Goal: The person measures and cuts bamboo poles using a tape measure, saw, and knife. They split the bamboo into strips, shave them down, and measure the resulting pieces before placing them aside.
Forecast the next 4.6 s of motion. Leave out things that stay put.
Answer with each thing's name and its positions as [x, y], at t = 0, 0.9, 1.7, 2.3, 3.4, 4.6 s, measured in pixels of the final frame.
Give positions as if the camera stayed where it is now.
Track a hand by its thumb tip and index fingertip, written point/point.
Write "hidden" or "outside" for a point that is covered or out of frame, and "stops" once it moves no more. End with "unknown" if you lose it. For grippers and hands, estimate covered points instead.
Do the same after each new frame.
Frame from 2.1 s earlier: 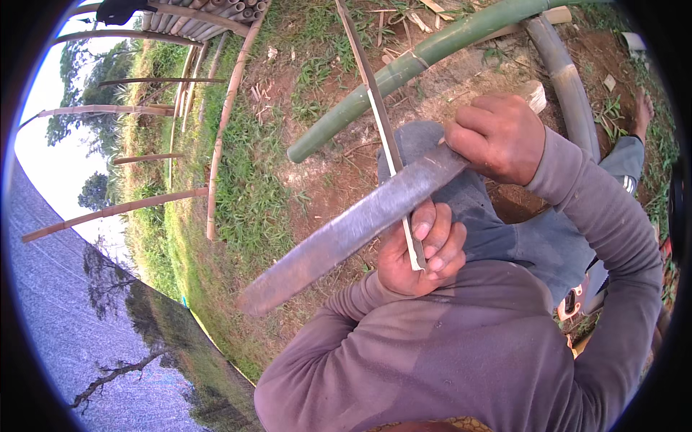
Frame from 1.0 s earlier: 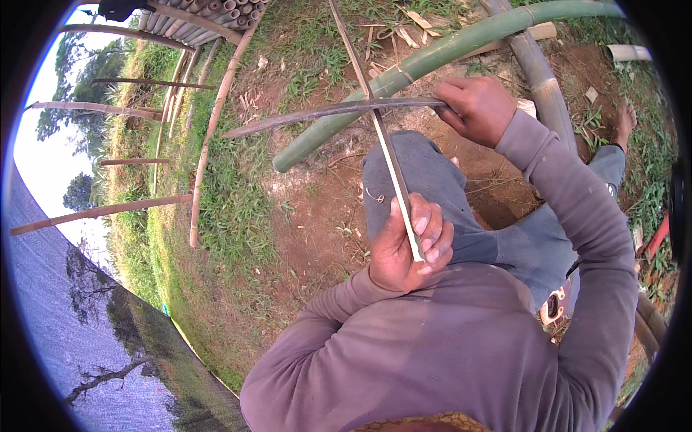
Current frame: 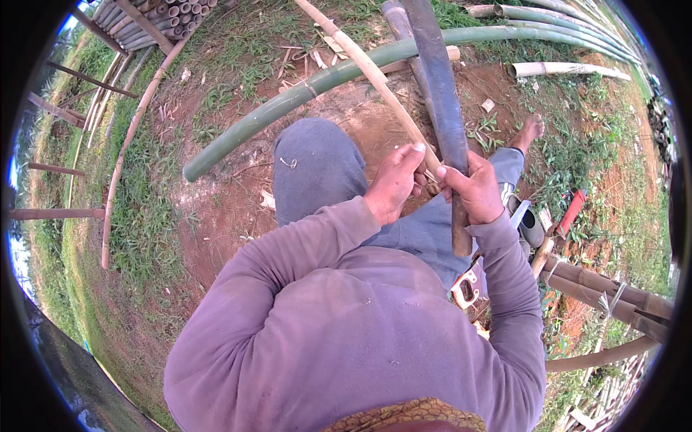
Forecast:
machete with wooden handle: [444, 103] [582, 249] [539, 259] [531, 259] [526, 267] [521, 260]
long pale bamboo strip: [355, 54] [462, 88] [444, 144] [435, 156] [424, 157] [428, 156]
left hand: [416, 143]/[425, 155] [489, 135]/[482, 112] [481, 185]/[471, 172] [474, 199]/[465, 188] [456, 190]/[461, 188] [466, 197]/[461, 189]
right hand: [440, 171]/[443, 168] [565, 265]/[564, 262] [525, 263]/[543, 260] [515, 261]/[531, 258] [521, 272]/[534, 268] [513, 270]/[526, 263]

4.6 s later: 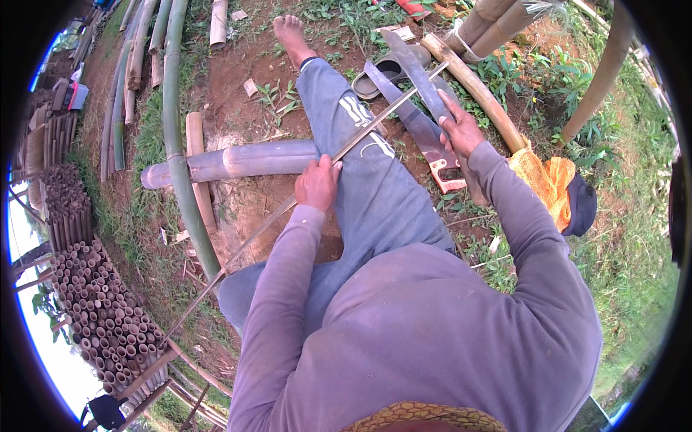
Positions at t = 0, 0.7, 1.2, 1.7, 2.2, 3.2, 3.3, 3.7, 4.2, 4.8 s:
machete with wooden handle: [434, 103] [438, 97] [400, 116] [405, 113] [422, 105] [415, 116] [424, 112] hidden hidden hidden
long pale bamboo strip: [281, 211] [275, 211] [271, 214] [272, 213] [274, 215] [271, 221] [265, 224] [215, 238] [228, 284] [228, 255]
left hand: [335, 167]/[325, 168] [334, 158]/[320, 166] [333, 157]/[319, 166] [333, 158]/[320, 167] [335, 160]/[322, 167] [334, 162]/[320, 170] [330, 159]/[316, 170] [308, 123]/[301, 138] [321, 128]/[318, 133] [265, 313]/[261, 316]
right hand: [442, 121]/[439, 94] [436, 115]/[436, 88] [418, 129]/[415, 102] [420, 126]/[418, 99] [422, 126]/[421, 99] [426, 142]/[424, 119] [434, 144]/[433, 123] [487, 163]/[494, 150] [334, 96]/[318, 76] [261, 190]/[246, 182]

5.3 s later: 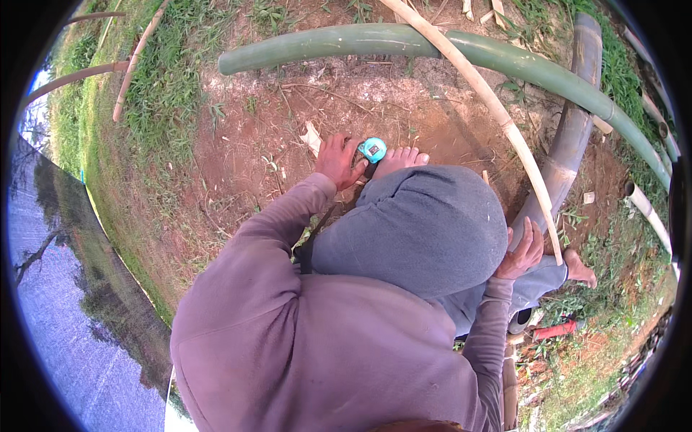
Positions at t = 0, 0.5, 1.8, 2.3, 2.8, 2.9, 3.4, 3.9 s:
long pale bamboo strip: [470, 73] [470, 73] [470, 73] [461, 84] [435, 57] [435, 55] [442, 58] [433, 48]
turquoise and pink tape measure: [372, 150] hidden [499, 231] [541, 286] [561, 269] [561, 269] [563, 267] [560, 262]
left hand: [362, 166]/[362, 141] [362, 145]/[368, 128] [514, 216]/[505, 212] [550, 198]/[554, 188] [540, 191]/[537, 184] [540, 190]/[537, 183] [545, 203]/[537, 186] [544, 201]/[537, 184]
right hand: [510, 228]/[528, 217] [466, 227]/[476, 217] [491, 228]/[516, 221] [539, 279]/[548, 272] [560, 265]/[566, 256] [560, 265]/[565, 255] [557, 266]/[564, 258] [557, 258]/[561, 252]

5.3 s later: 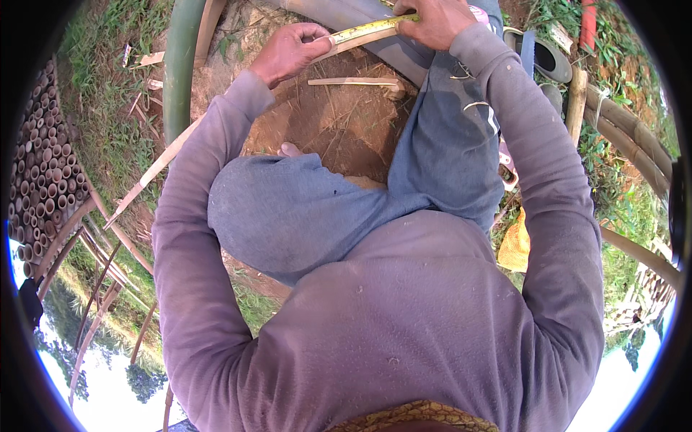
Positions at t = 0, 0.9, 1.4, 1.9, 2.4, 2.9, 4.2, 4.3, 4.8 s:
long pale bamboo strip: [192, 130] [192, 130] [193, 129] [174, 143] [164, 157] [276, 66] [257, 81] [258, 77] [270, 30]
turquoise and pink tape measure: [422, 17] hidden hidden hidden hidden hidden [443, 11] [427, 0] [427, 0]
hand saw with orange handle: [527, 59] [527, 59] [527, 59] [527, 59] [527, 59] [527, 59] [527, 59] [527, 59] [513, 112]
left hand: [331, 43]/[327, 44] [330, 43]/[328, 44] [332, 43]/[330, 44] [340, 27]/[335, 29] [340, 12]/[330, 9] [368, 45]/[356, 48] [391, 31]/[372, 33] [390, 29]/[374, 31] outside
right hand: [409, 25]/[409, 14] [406, 28]/[412, 23] [402, 29]/[410, 23] [405, 33]/[417, 27] [403, 30]/[411, 16] [401, 27]/[410, 10] outside outside [482, 157]/[498, 150]

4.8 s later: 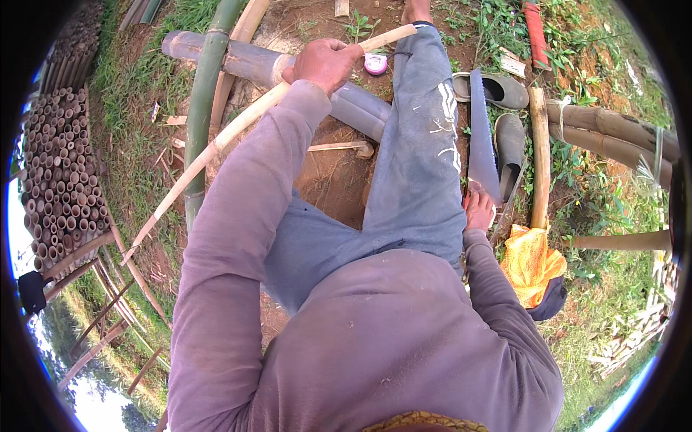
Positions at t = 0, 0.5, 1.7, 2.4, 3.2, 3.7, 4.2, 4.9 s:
long pale bamboo strip: [257, 109] [263, 132] [250, 134] [248, 142] [250, 138] [252, 134] [252, 141] [248, 141]
hand saw with orange handle: [481, 151] [484, 156] [446, 216] [395, 195] [372, 142] [405, 169] [404, 161] [405, 171]
left hand: [358, 53]/[349, 58] [374, 73]/[366, 77] [367, 66]/[354, 71] [379, 79]/[366, 66] [386, 80]/[380, 75] [384, 74]/[379, 69] [382, 76]/[378, 74] [373, 73]/[369, 69]
right hand: [461, 202]/[475, 192] [468, 208]/[476, 206] [448, 232]/[470, 205] [429, 207]/[452, 171] [443, 176]/[461, 146] [459, 218]/[477, 190] [460, 216]/[479, 188] [451, 223]/[471, 193]

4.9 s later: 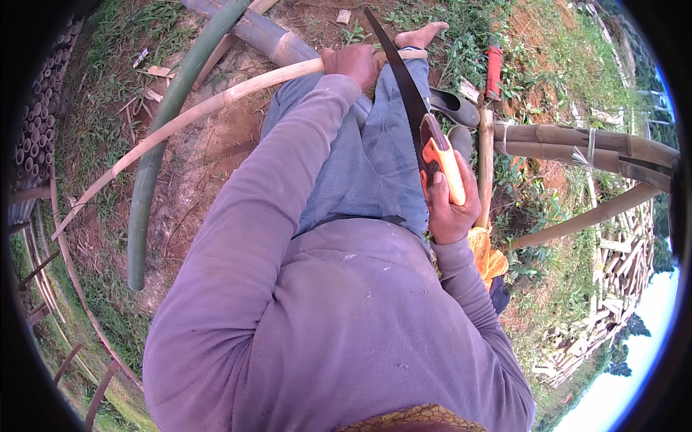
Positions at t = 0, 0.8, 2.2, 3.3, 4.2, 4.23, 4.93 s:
long pale bamboo strip: [242, 90] [236, 93] [197, 92] [194, 106] [198, 105] stops
turquoise and pink tape measure: [367, 68] [367, 68] [365, 53] [396, 40] [378, 38] stops
hand saw with orange handle: [412, 99] [454, 93] hidden [420, 82] [420, 82] [420, 82] hidden
left hand: [371, 60]/[367, 59] [369, 65]/[368, 49] [256, 76]/[249, 60] [287, 64]/[285, 58] [294, 68]/[294, 62] stops
right hand: [433, 162]/[449, 141] [452, 147]/[472, 133] [364, 62]/[371, 46] [388, 44]/[394, 44] [379, 47]/[382, 46] stops

